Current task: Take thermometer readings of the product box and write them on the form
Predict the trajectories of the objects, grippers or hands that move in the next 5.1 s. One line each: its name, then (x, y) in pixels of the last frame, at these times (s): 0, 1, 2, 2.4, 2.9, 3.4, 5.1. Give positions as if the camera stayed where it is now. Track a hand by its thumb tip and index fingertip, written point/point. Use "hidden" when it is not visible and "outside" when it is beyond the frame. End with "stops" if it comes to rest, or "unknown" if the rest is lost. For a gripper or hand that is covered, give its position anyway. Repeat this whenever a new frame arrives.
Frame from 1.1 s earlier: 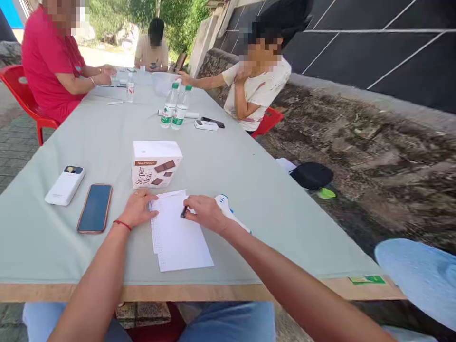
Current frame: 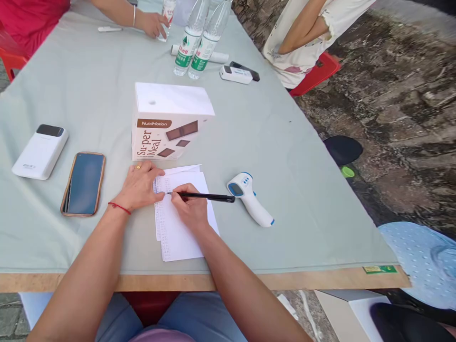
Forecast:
black pen: (202, 196) (203, 197) (206, 198) (206, 198) (206, 199) (209, 199) (184, 249)
white and blue infrared thermometer: (251, 199) (251, 199) (251, 199) (251, 199) (251, 199) (251, 199) (237, 193)
white Super Meal product box: (171, 123) (171, 123) (171, 123) (171, 123) (171, 123) (171, 123) (152, 133)
left hand: (161, 193)/(163, 177) (161, 193)/(163, 177) (160, 193)/(163, 177) (160, 193)/(163, 176) (160, 193)/(163, 176) (160, 193)/(163, 176) (143, 157)/(128, 142)
right hand: (174, 195)/(174, 197) (175, 195)/(176, 197) (176, 196)/(177, 197) (176, 196)/(178, 198) (177, 195)/(177, 196) (179, 195)/(179, 196) (223, 195)/(227, 191)

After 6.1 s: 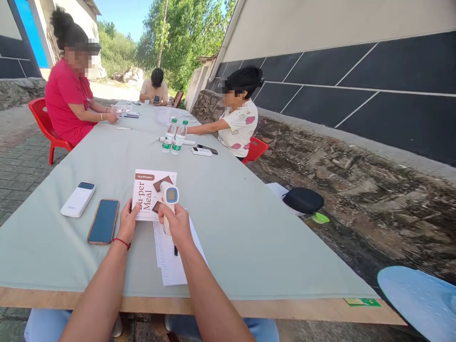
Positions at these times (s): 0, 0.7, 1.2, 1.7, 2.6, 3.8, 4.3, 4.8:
black pen: (176, 248) (176, 248) (176, 248) (176, 248) (174, 235) (195, 234) stops
white and blue infrared thermometer: (169, 205) (171, 205) (196, 202) (209, 214) (217, 230) stops
white Super Meal product box: (154, 195) (158, 195) (154, 191) (148, 186) (170, 186) stops
left hand: (141, 203)/(142, 197) (144, 204)/(145, 198) (143, 203)/(140, 194) (139, 202)/(132, 193) (155, 220)/(152, 219) (167, 235)/(165, 228) stops
right hand: (160, 204)/(163, 214) (162, 203)/(165, 215) (180, 205)/(179, 215) (201, 223)/(201, 218) (185, 227)/(182, 232) (177, 234)/(177, 237) stops

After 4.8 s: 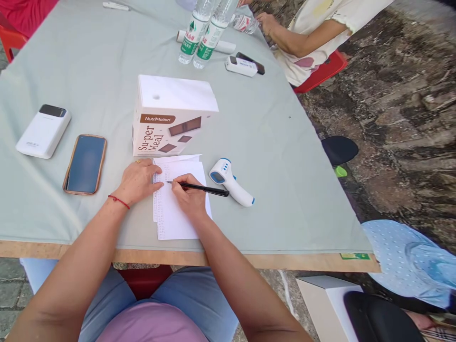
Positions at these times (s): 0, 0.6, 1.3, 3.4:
black pen: (199, 187) (202, 187) (201, 187) (175, 191)
white Super Meal product box: (174, 116) (174, 116) (174, 116) (141, 126)
left hand: (160, 183)/(159, 175) (160, 182)/(159, 175) (160, 183)/(159, 174) (133, 147)/(130, 136)
right hand: (175, 184)/(176, 186) (177, 183)/(177, 185) (176, 184)/(177, 186) (279, 277)/(270, 253)

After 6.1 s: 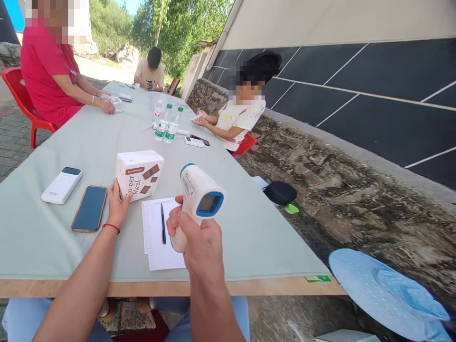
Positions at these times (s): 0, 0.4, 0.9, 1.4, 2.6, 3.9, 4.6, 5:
black pen: (163, 223) (163, 223) (163, 223) (160, 220) (176, 218) stops
white and blue infrared thermometer: (195, 201) (196, 205) (198, 213) stops
white Super Meal product box: (140, 175) (139, 174) (150, 175) stops
left hand: (133, 192)/(119, 177) (129, 193)/(118, 178) (130, 193)/(124, 183) (150, 221)/(151, 214) stops
right hand: (178, 209)/(171, 207) (177, 216)/(174, 218) (195, 221)/(199, 211) (168, 218)/(169, 222) (160, 222)/(161, 224) (163, 222)/(163, 224) stops

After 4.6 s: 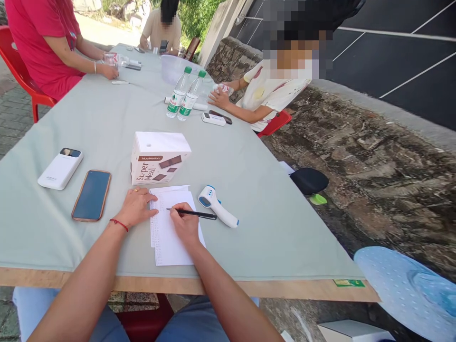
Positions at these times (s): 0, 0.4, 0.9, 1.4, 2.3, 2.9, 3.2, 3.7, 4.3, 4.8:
black pen: (192, 213) (190, 212) (191, 213) (185, 218) stops
white and blue infrared thermometer: (218, 206) (218, 206) (218, 206) (218, 206) (217, 200) (181, 266) (168, 250) (171, 251) (228, 263) (208, 206)
white Super Meal product box: (160, 158) (160, 158) (160, 158) (160, 158) (155, 180) (150, 201) (152, 198) (153, 198) (152, 201) (148, 148)
left hand: (156, 211)/(157, 202) (156, 210)/(157, 202) (156, 210)/(156, 202) (142, 185)/(133, 173) unknown
right hand: (173, 211)/(172, 212) (172, 211)/(171, 212) (171, 212)/(172, 214) (186, 209)/(177, 200) (206, 204)/(209, 196) (163, 253)/(162, 264) (153, 238)/(152, 248) (157, 240)/(154, 249) (197, 264)/(184, 263) (208, 215)/(207, 209)

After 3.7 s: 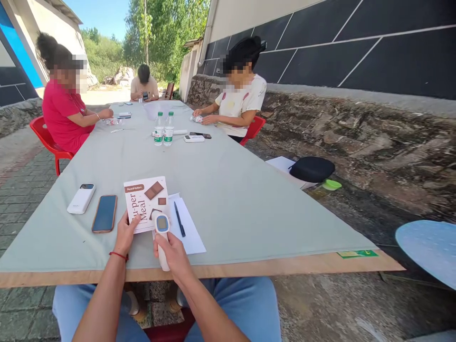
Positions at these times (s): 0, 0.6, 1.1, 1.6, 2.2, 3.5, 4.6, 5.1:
white and blue infrared thermometer: (162, 235) (178, 220) (202, 209) (213, 213) stops
white Super Meal product box: (147, 203) (146, 205) (139, 173) (146, 173) (149, 178) stops
left hand: (140, 214)/(139, 209) (139, 216)/(137, 209) (138, 184)/(131, 181) (140, 185)/(137, 181) (156, 224)/(157, 217) (160, 224)/(160, 219) stops
right hand: (155, 233)/(156, 243) (169, 229)/(167, 235) (204, 217)/(204, 213) (192, 211)/(186, 208) (181, 211)/(179, 214) (168, 220)/(167, 221) stops

